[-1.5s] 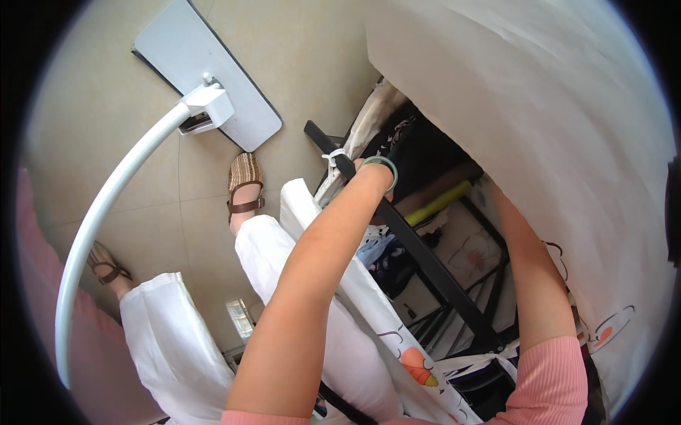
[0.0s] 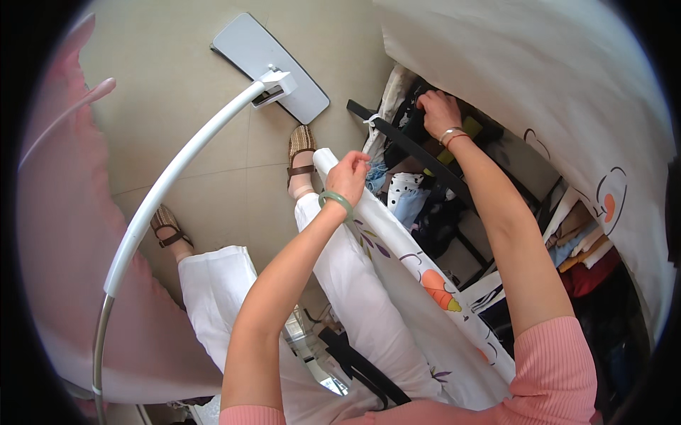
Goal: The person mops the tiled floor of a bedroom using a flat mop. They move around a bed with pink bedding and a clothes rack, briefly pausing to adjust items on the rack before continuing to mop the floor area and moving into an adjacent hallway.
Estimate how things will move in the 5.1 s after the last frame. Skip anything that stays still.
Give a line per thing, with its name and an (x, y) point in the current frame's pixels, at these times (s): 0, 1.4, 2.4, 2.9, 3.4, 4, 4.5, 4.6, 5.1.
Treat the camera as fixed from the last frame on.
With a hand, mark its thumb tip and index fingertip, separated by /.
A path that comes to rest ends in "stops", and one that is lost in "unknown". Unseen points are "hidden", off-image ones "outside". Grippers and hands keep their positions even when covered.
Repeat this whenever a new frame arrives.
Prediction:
bunch of dark garments: (428, 130) (427, 115) (446, 123) (435, 115) (431, 120) (430, 124) (418, 127) stops
left hand: (362, 162)/(366, 159) (428, 167)/(417, 148) (438, 196)/(437, 177) (407, 181)/(405, 164) (406, 183)/(403, 165) (401, 183)/(395, 166) (382, 184)/(382, 173) (360, 188)/(360, 177) (148, 329)/(136, 308)
right hand: (430, 109)/(423, 106) (448, 141)/(428, 138) (494, 151)/(474, 139) (466, 138)/(444, 114) (445, 108)/(451, 96) (462, 95)/(475, 93) (470, 99)/(475, 103) (467, 95)/(470, 99) (160, 236)/(169, 236)

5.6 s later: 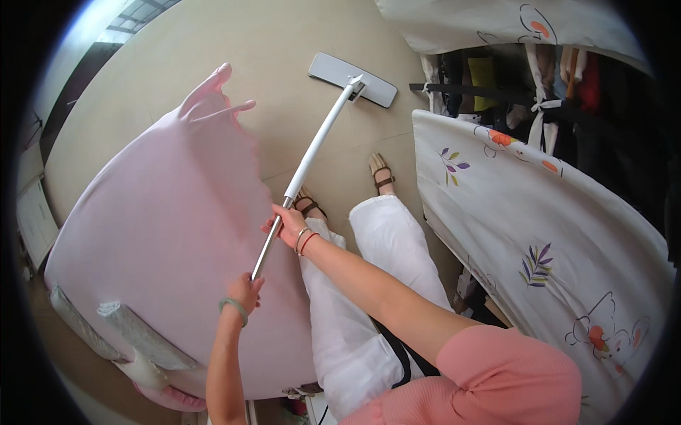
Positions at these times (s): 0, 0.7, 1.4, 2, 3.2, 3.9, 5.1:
flat mop with white and steel pole: (293, 192) (362, 152) (360, 269) (363, 177) (369, 149) (376, 301) (379, 268)
left hand: (260, 280)/(255, 280) (383, 285)/(390, 299) (386, 392)/(390, 401) (392, 312)/(405, 321) (402, 270)/(412, 286) (395, 399)/(401, 408) (411, 367)/(416, 370)
right hand: (275, 205)/(276, 212) (356, 160)/(361, 174) (354, 279)/(357, 287) (356, 183)/(360, 193) (366, 162)/(367, 175) (370, 312)/(372, 319) (375, 283)/(378, 290)

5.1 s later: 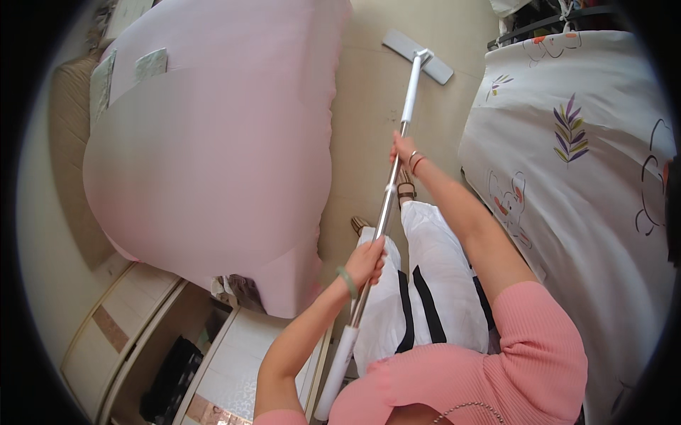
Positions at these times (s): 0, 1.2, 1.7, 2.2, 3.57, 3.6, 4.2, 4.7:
flat mop with white and steel pole: (406, 117) (355, 108) (364, 233) (362, 119) (346, 270) (346, 278) (371, 175) (365, 272)
left hand: (382, 237)/(384, 256) (368, 252)/(369, 266) (364, 373)/(366, 388) (363, 263)/(365, 279) (336, 381)/(341, 389) (333, 388)/(339, 396) (364, 305)/(363, 318) (345, 388)/(348, 398)
right hand: (394, 131)/(392, 145) (362, 126)/(364, 139) (361, 263)/(367, 268) (367, 141)/(369, 150) (343, 288)/(342, 296) (342, 300)/(341, 307) (372, 191)/(371, 204) (357, 297)/(360, 302)

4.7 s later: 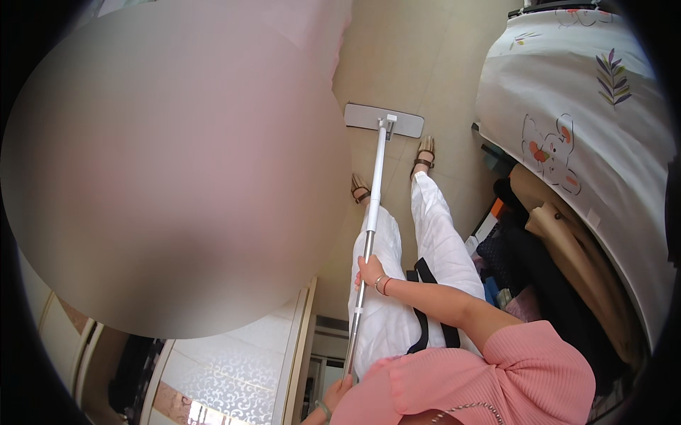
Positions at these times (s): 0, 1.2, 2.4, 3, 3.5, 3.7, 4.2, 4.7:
flat mop with white and steel pole: (372, 223) (367, 222) (357, 238) (342, 275) (336, 286) (327, 241) (339, 295) (320, 256)
left hand: (347, 376)/(351, 389) (308, 360)/(305, 369) (352, 360)/(354, 371) (341, 372)/(343, 379) (339, 376)/(340, 384) (340, 331)/(344, 340) (345, 380)/(349, 390) (339, 342)/(347, 351)
right hand: (360, 255)/(362, 263) (347, 248)/(344, 257) (350, 259)/(353, 272) (338, 292)/(340, 299) (333, 298)/(337, 308) (336, 236)/(337, 247) (341, 309)/(344, 316) (329, 263)/(331, 272)

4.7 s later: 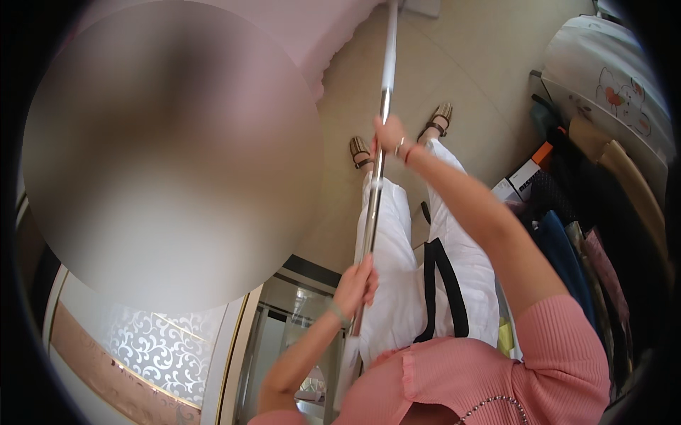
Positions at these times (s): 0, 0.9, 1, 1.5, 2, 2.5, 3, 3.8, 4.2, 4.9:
flat mop with white and steel pole: (387, 86) (393, 130) (419, 81) (380, 192) (458, 89) (516, 45) (417, 155) (515, 48) (512, 80) (380, 183)
left hand: (368, 255)/(376, 277) (367, 291)/(363, 317) (392, 238)/(387, 264) (341, 341)/(338, 358) (404, 254)/(398, 279) (481, 176)/(471, 199) (350, 309)/(344, 330) (478, 159)/(468, 182) (457, 197)/(445, 217) (315, 328)/(314, 335)
right hand: (376, 119)/(375, 135) (378, 158)/(378, 178) (403, 108)/(401, 127) (361, 224)/(359, 235) (432, 124)/(428, 136) (483, 65)/(480, 73) (388, 184)/(386, 194) (486, 61)/(481, 67) (482, 94)/(477, 102) (356, 214)/(356, 220)

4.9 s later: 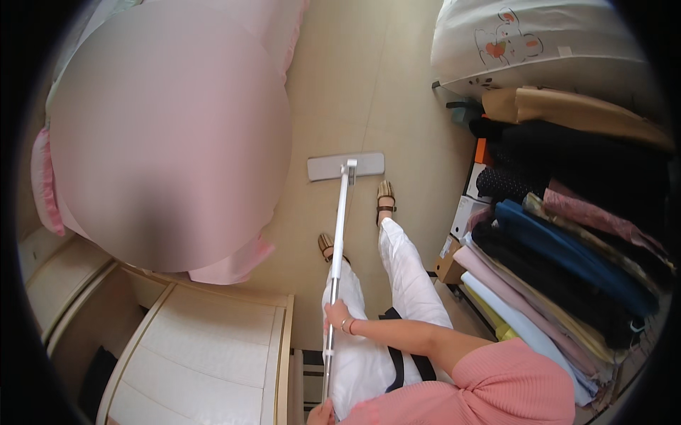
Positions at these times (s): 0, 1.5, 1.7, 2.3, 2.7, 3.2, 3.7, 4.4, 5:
flat mop with white and steel pole: (336, 270) (389, 140) (368, 198) (375, 215) (407, 211) (380, 288) (435, 221) (408, 273) (334, 291)
left hand: (331, 402)/(335, 409) (364, 277)/(362, 297) (340, 335)/(337, 351) (363, 347)/(360, 363) (389, 341)/(383, 355) (378, 412)/(375, 423) (408, 336)/(401, 348) (341, 362)/(328, 363) (298, 414)/(296, 423)
right hand: (328, 302)/(331, 306) (373, 165)/(372, 176) (354, 225)/(352, 238) (363, 244)/(362, 256) (392, 236)/(392, 246) (367, 319)/(368, 327) (419, 242)/(419, 250) (386, 281)/(381, 286) (314, 315)/(312, 326)

